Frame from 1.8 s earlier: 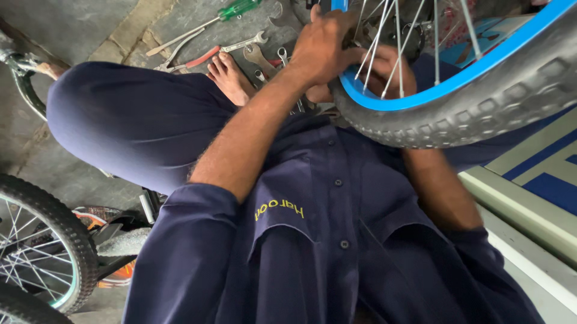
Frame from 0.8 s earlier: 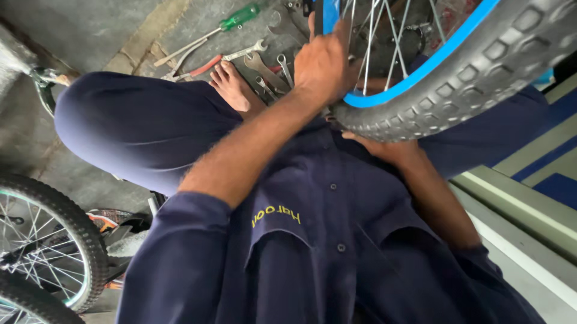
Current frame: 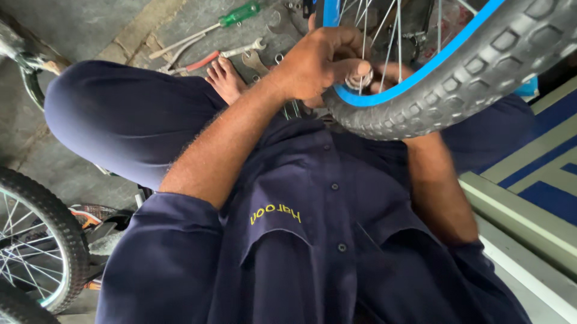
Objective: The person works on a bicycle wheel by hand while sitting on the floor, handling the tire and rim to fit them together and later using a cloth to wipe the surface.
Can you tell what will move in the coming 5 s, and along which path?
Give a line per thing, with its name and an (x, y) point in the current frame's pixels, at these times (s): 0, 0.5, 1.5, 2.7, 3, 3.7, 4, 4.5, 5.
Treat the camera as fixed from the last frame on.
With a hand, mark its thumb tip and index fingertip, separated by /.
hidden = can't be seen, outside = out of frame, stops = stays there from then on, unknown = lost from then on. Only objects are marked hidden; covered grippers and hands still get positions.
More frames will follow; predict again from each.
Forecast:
bicycle with blue-rimmed wheel: (433, 67) (443, 74) (446, 81) (446, 71) (444, 69) (449, 72) (449, 71) (446, 75) (442, 78)
round metal spoke wrench: (359, 77) (376, 63) (355, 61) (359, 82) (361, 76) (378, 55) (358, 59) (354, 60) (364, 71)
left hand: (368, 70)/(362, 60) (374, 49)/(362, 35) (363, 42)/(355, 31) (360, 88)/(368, 67) (376, 81)/(355, 39) (352, 26)/(356, 16) (360, 33)/(359, 26) (358, 39)/(358, 29) (358, 42)/(359, 9)
right hand: (386, 94)/(384, 72) (374, 67)/(386, 55) (362, 69)/(368, 57) (361, 143)/(377, 115) (382, 101)/(381, 74) (382, 52)/(381, 41) (357, 59)/(354, 44) (351, 57)/(348, 34) (340, 111)/(342, 91)

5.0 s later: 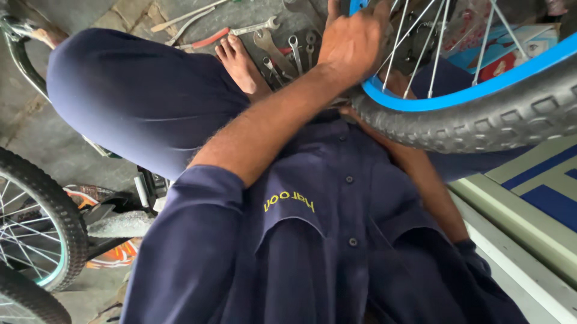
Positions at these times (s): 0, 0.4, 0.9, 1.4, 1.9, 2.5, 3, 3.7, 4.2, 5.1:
bicycle with blue-rimmed wheel: (460, 81) (466, 77) (475, 69) (467, 68) (463, 68) (466, 61) (481, 64) (471, 79) (464, 81) (365, 17)
round metal spoke wrench: (383, 68) (395, 81) (409, 73) hidden hidden (386, 77) (408, 81) (370, 50) (372, 59) (359, 63)
left hand: (376, 37)/(381, 1) (397, 86)/(408, 71) (403, 80)/(420, 59) (385, 79)/(382, 41) (388, 78)/(374, 48) (391, 86)/(382, 65) (412, 85)/(430, 65) (375, 60)/(372, 36) (371, 69)/(368, 60) (353, 70)/(336, 52)
right hand: (352, 107)/(355, 86) (389, 147)/(409, 117) (402, 145)/(419, 117) (362, 140)/(377, 111) (362, 145)/(387, 106) (383, 146)/(407, 109) (403, 148)/(429, 110) (395, 150)/(415, 123) (398, 154)/(418, 124) (385, 109)/(378, 86)

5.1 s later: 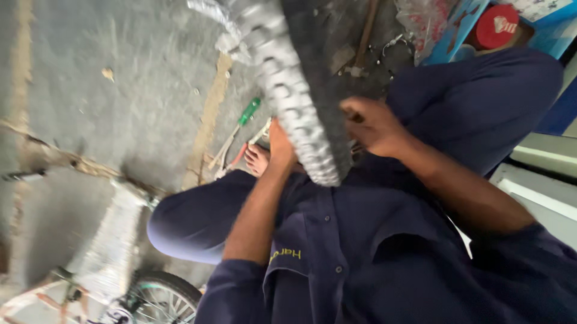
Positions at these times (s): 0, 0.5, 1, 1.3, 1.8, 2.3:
bicycle with blue-rimmed wheel: (302, 81) (251, 78) (267, 78) (268, 83) (281, 53) (248, 85)
round metal spoke wrench: (307, 112) (303, 117) (327, 80) (323, 83) (320, 46) (290, 18)
left hand: (314, 116)/(300, 111) (213, 115)/(204, 87) (291, 163)/(285, 144) (272, 158)/(274, 143) (204, 40)/(217, 5) (285, 140)/(285, 110)
right hand: (344, 131)/(336, 117) (300, 123)/(303, 112) (327, 83)/(326, 82) (322, 83)/(318, 81) (313, 53)/(317, 43) (292, 33)/(293, 21)

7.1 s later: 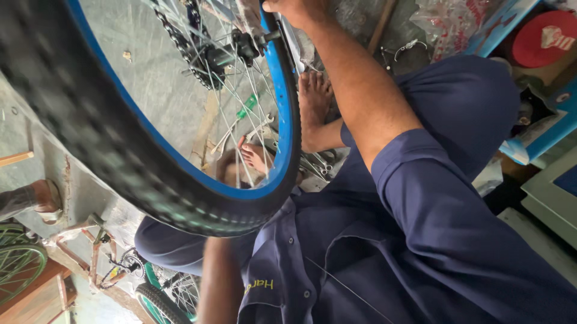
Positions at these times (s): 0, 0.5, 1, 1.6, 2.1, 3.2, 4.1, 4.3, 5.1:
bicycle with blue-rimmed wheel: (189, 90) (188, 86) (182, 101) (293, 67) (296, 109) (162, 315) (40, 85) (45, 110) (79, 130)
left hand: (234, 157)/(253, 148) (279, 207)/(246, 172) (254, 164)/(242, 139) (236, 70)/(218, 52) (233, 49)/(218, 39) outside/(98, 50) outside/(91, 40) outside/(69, 44) (44, 71)/(85, 72)

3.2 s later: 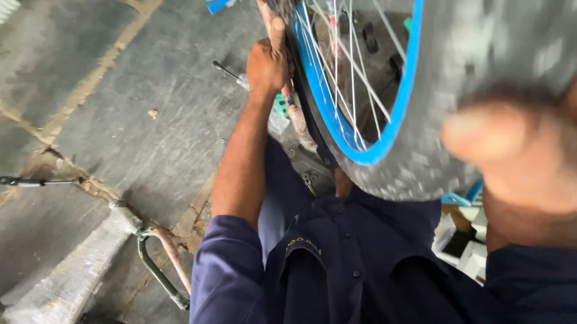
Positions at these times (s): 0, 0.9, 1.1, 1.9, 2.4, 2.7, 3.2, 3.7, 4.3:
bicycle with blue-rimmed wheel: (379, 76) (255, 64) (240, 80) (240, 100) (381, 90) (362, 88) (371, 93) stops
round metal spoke wrench: hidden hidden hidden hidden (374, 69) (373, 72) (371, 77) (369, 82) hidden
left hand: (278, 25)/(285, 60) (264, 32)/(279, 59) (256, 32)/(273, 56) (271, 54)/(272, 68) (285, 77)/(270, 78) (267, 75)/(249, 82) (266, 74)/(250, 74) stops
right hand: (454, 126)/(477, 19) (351, 60)/(345, 84) (333, 77)/(326, 98) (306, 100)/(317, 94) (331, 106)/(336, 97) (357, 109)/(358, 97) (354, 107)/(353, 95) (361, 99)/(357, 88) (346, 131)/(344, 113)

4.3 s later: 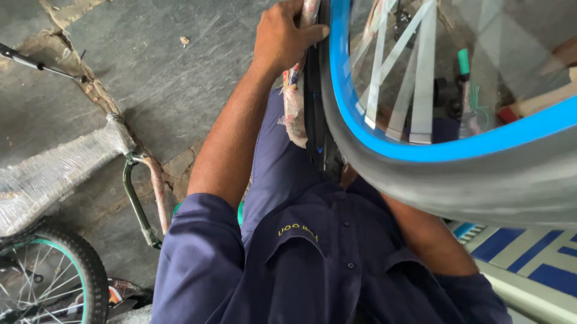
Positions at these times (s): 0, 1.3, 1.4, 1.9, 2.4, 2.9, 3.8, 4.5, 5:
bicycle with blue-rimmed wheel: (428, 99) (449, 100) (449, 99) (442, 110) (437, 109) (439, 110) (439, 111) (456, 107) (454, 109)
round metal spoke wrench: hidden (383, 85) (386, 78) (369, 69) (363, 77) (363, 70) (371, 63) (395, 74) (392, 77)
left hand: (322, 35)/(304, 27) (364, 2)/outside (369, 23)/outside (359, 25)/(357, 14) (373, 31)/(375, 17) (373, 31)/(372, 19) (371, 32)/(372, 19) (395, 25)/(398, 9) (392, 28)/(392, 17)
right hand: (400, 135)/(399, 112) (389, 94)/(401, 72) (386, 83)/(394, 65) (366, 68)/(369, 54) (369, 77)/(360, 61) (371, 68)/(362, 54) (385, 63)/(378, 46) (391, 70)/(390, 67) (390, 74)/(389, 62)

